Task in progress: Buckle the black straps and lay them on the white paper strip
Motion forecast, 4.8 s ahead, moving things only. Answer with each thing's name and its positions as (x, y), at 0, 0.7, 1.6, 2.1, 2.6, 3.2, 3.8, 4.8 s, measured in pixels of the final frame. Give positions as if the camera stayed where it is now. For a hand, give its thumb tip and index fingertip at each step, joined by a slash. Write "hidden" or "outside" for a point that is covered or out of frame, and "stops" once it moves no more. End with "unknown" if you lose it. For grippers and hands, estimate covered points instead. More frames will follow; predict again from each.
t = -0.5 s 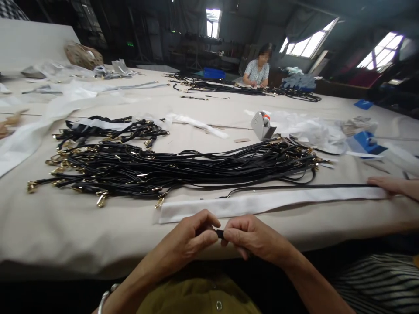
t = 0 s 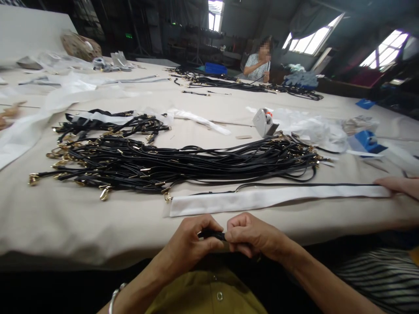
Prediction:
short black buckle strap: (218, 235) (217, 231) (214, 237) (216, 238) (222, 236) (219, 222) (209, 258) (213, 247)
left hand: (221, 244)/(222, 238) (222, 237)/(220, 232) (220, 242)/(220, 238) (216, 239)/(217, 247) (216, 224)/(209, 243) (205, 220)/(210, 218) (212, 252)/(204, 273) (216, 257)/(214, 249)
right hand: (225, 237)/(233, 249) (224, 232)/(229, 245) (217, 236)/(228, 245) (219, 239)/(228, 252) (217, 225)/(222, 245) (210, 217)/(213, 225) (217, 261)/(217, 260) (222, 252)/(227, 256)

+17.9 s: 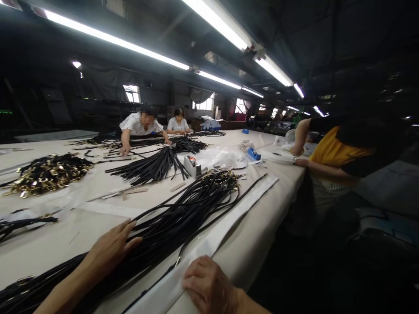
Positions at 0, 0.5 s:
left hand: (138, 238)/(137, 226) outside/(149, 291)
right hand: (188, 291)/(182, 289) (241, 238)/(238, 233)

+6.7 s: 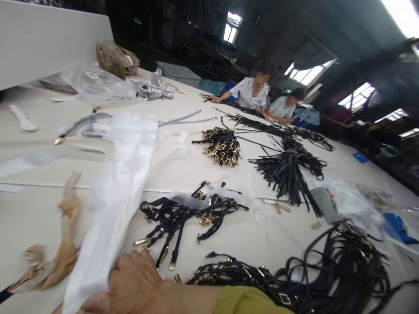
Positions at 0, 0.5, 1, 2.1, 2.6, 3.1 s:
bundle of white paper strips: hidden hidden hidden (121, 226) (119, 214) (119, 214)
translucent wrapping strip: (190, 201) (190, 201) (194, 200) (156, 254) (185, 176) hidden

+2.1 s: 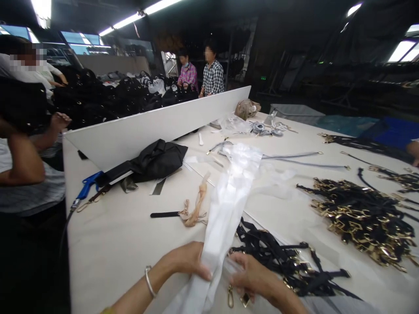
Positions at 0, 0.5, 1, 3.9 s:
bundle of white paper strips: (223, 218) (224, 209) stops
translucent wrapping strip: (234, 265) (285, 215) hidden (187, 213)
left hand: (210, 282)/(212, 264) (194, 223)/(196, 228) unknown
right hand: (230, 278)/(229, 271) (303, 209)/(302, 216) (178, 212)/(164, 204) outside

